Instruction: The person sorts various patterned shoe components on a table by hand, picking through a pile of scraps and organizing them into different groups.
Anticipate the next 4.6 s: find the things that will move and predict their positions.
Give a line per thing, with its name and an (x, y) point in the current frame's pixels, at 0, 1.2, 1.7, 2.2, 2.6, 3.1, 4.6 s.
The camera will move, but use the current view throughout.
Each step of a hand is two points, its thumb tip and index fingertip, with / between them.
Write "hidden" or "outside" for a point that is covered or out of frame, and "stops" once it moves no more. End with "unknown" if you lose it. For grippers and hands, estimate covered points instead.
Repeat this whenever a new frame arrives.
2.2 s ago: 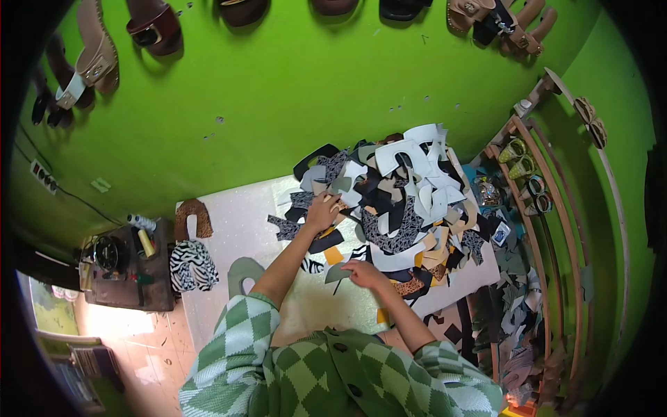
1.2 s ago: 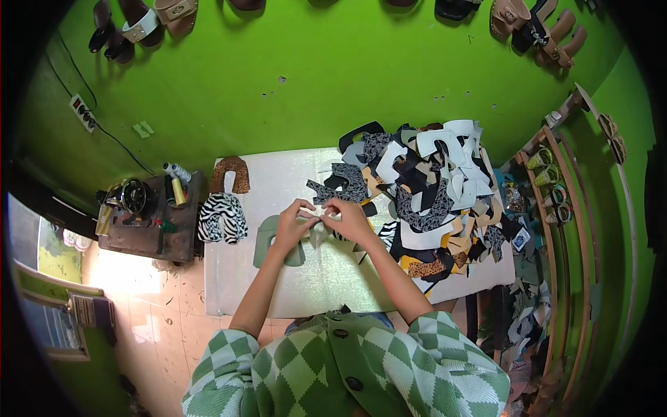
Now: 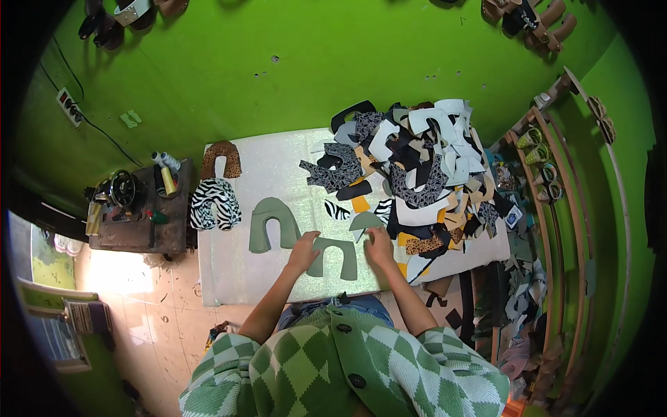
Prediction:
green half-round toe piece: (366, 221) (336, 233) stops
left hand: (319, 251)/(320, 235) (326, 236)/(323, 230) (322, 238)/(318, 233) (320, 239)/(318, 232) (322, 259)/(325, 245) (326, 262)/(330, 243) (319, 241)/(314, 236)
right hand: (368, 240)/(369, 231) (349, 241)/(352, 236) (348, 242)/(354, 240) (350, 245)/(355, 238) (344, 259)/(340, 244) (344, 264)/(340, 246) (349, 246)/(356, 243)

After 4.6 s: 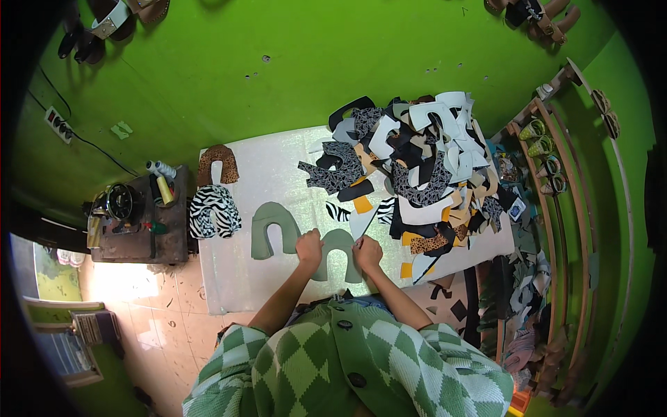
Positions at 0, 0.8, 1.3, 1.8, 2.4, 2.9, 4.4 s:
green U-shaped shoe piece: (338, 251) (335, 248) (289, 239) (277, 226) stops
green half-round toe piece: (338, 237) (334, 236) (288, 224) (274, 211) stops
left hand: (322, 242)/(317, 238) (319, 241)/(317, 239) (272, 234)/(271, 231) (261, 223)/(260, 221) (260, 222)/(253, 223) (261, 242)/(256, 242) (282, 247)/(280, 233)
right hand: (353, 247)/(359, 244) (352, 239)/(354, 237) (306, 227)/(308, 226) (292, 216)/(296, 215) (293, 218)/(298, 214) (300, 238)/(305, 230) (381, 208)/(385, 196)

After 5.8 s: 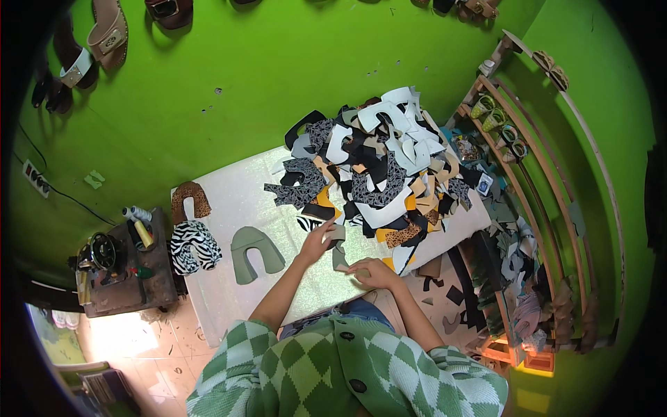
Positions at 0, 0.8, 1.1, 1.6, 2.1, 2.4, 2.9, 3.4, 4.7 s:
green U-shaped shoe piece: (338, 247) (338, 258) (338, 249) (333, 234) (328, 226) (334, 243) (328, 247) (320, 255) (332, 253)
left hand: (329, 238)/(334, 220) (321, 250)/(320, 234) (326, 248)/(324, 232) (324, 227)/(323, 216) (317, 232)/(317, 214) (312, 233)/(315, 219) (322, 242)/(323, 237) (306, 264)/(299, 254) (317, 228)/(314, 205)
right hand: (358, 278)/(351, 272) (335, 246)/(332, 236) (334, 235)/(327, 231) (339, 225)/(334, 220) (343, 234)/(338, 222) (338, 230)/(335, 229) (336, 239)/(329, 238) (342, 259)/(340, 249) (350, 192)/(343, 172)

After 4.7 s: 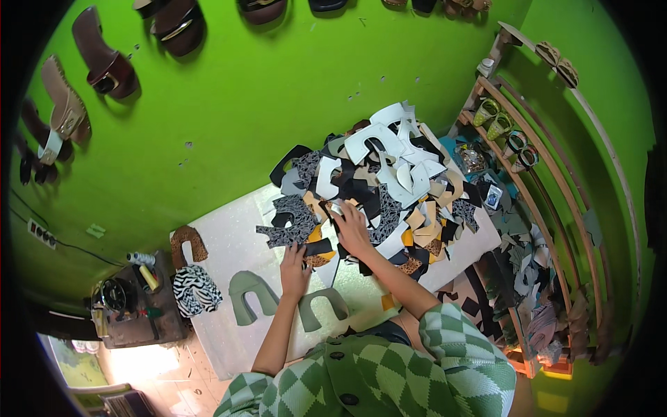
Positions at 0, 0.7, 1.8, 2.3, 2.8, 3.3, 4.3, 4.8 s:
green half-round toe piece: hidden hidden hidden hidden hidden hidden (371, 176) (334, 264)
bunch of white and black scraps: (394, 154) (394, 154) (410, 150) (414, 145) (405, 149) stops
left hand: (310, 270)/(305, 248) (315, 243)/(307, 221) (332, 209)/(330, 196) (324, 175)/(313, 162) (332, 189)/(332, 181) (280, 197)/(281, 185) (323, 193)/(322, 188) (325, 268)/(323, 262)
right hand: (342, 230)/(331, 212) (330, 194)/(326, 188) (406, 145)/(409, 132) (419, 142)/(421, 133) (412, 224)/(390, 216) (369, 206)/(343, 202) (370, 171)/(366, 167) (338, 269)/(334, 256)

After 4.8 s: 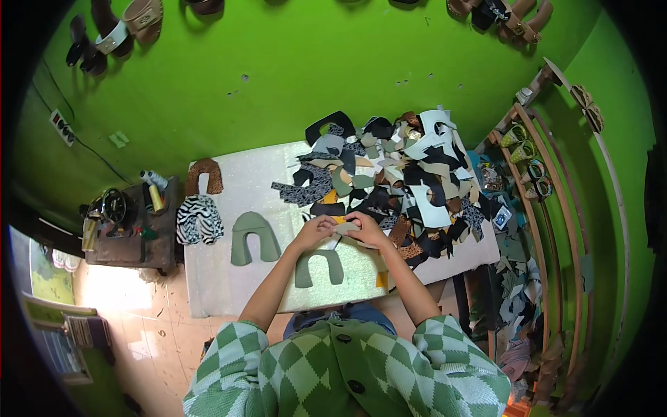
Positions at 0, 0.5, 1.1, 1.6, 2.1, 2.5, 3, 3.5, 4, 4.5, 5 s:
green half-round toe piece: (345, 227) (318, 236) (315, 239) (318, 248) stops
left hand: (335, 228)/(335, 223) (309, 243)/(310, 242) (307, 241)/(305, 232) (306, 251)/(305, 247) (306, 250)/(303, 248) (306, 250)/(303, 248) (305, 262)/(309, 251) (310, 268)/(311, 251) (314, 270)/(311, 251) (316, 267)/(311, 251) (308, 255)/(303, 248)
right hand: (347, 233)/(347, 219) (334, 244)/(335, 236) (326, 241)/(324, 236) (330, 250)/(333, 249) (331, 247)/(335, 245) (332, 247)/(335, 245) (329, 259)/(324, 250) (331, 263)/(324, 250) (336, 264)/(332, 250) (337, 262)/(332, 248) (333, 251)/(337, 248)

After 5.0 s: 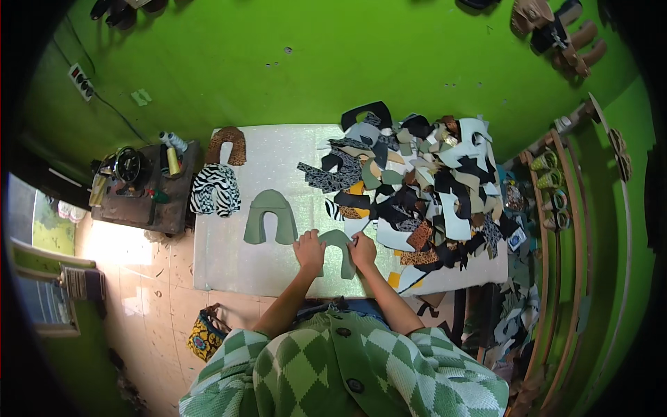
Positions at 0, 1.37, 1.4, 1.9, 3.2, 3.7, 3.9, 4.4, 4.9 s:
green U-shaped shoe piece: (337, 249) (270, 215) stops
green half-round toe piece: (335, 237) (273, 198) stops
green U-shaped shoe piece: hidden hidden hidden hidden (364, 167) (379, 202) (350, 219) (334, 255) (335, 254)
left hand: (323, 243)/(319, 235) (260, 209)/(257, 199) (260, 211)/(258, 200) (265, 228)/(262, 208) (367, 173)/(363, 161) (365, 204)/(366, 200) (339, 215)/(338, 210) (316, 257)/(314, 247) (316, 259)/(316, 248)
right hand: (349, 243)/(353, 240) (292, 213)/(291, 204) (290, 215)/(288, 204) (274, 224)/(276, 204) (421, 209)/(421, 203) (387, 218)/(394, 196) (362, 227)/(363, 223) (352, 260)/(357, 250) (380, 193)/(381, 185)

